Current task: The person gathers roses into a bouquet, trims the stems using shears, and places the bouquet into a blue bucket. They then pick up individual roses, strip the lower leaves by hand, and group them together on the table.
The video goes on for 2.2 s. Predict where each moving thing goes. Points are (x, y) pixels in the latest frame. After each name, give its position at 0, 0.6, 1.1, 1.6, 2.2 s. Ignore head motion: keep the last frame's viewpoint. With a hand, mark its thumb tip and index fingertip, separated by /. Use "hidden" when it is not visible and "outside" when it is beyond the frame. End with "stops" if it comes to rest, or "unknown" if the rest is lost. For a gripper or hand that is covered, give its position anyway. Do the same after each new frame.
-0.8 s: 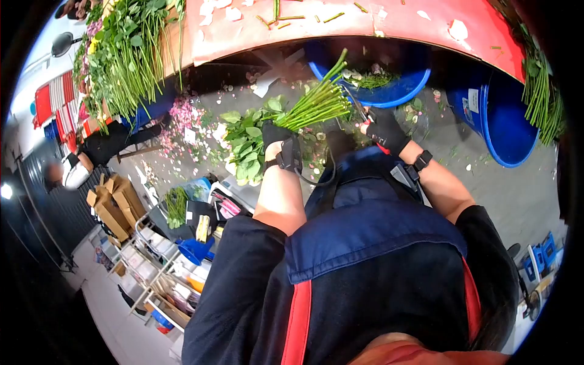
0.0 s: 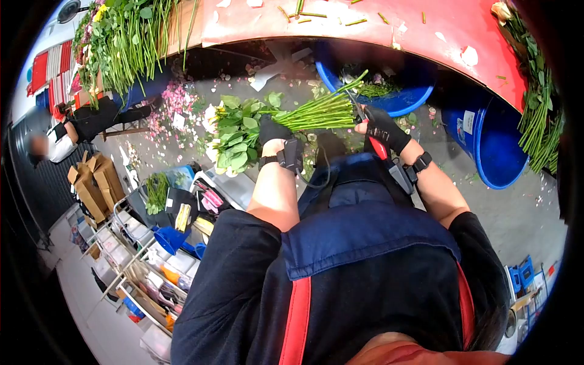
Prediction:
bouquet of roses: (266, 126) (227, 137) (181, 90) hidden hidden
red-handled pruning shears: (367, 126) (434, 38) (452, 17) stops
left hand: (281, 120)/(277, 112) (224, 127)/(231, 120) (243, 101)/(230, 86) (495, 64)/(488, 41) unknown
right hand: (359, 129)/(359, 117) (421, 44)/(435, 29) (344, 124)/(340, 113) (476, 123)/(523, 94) unknown

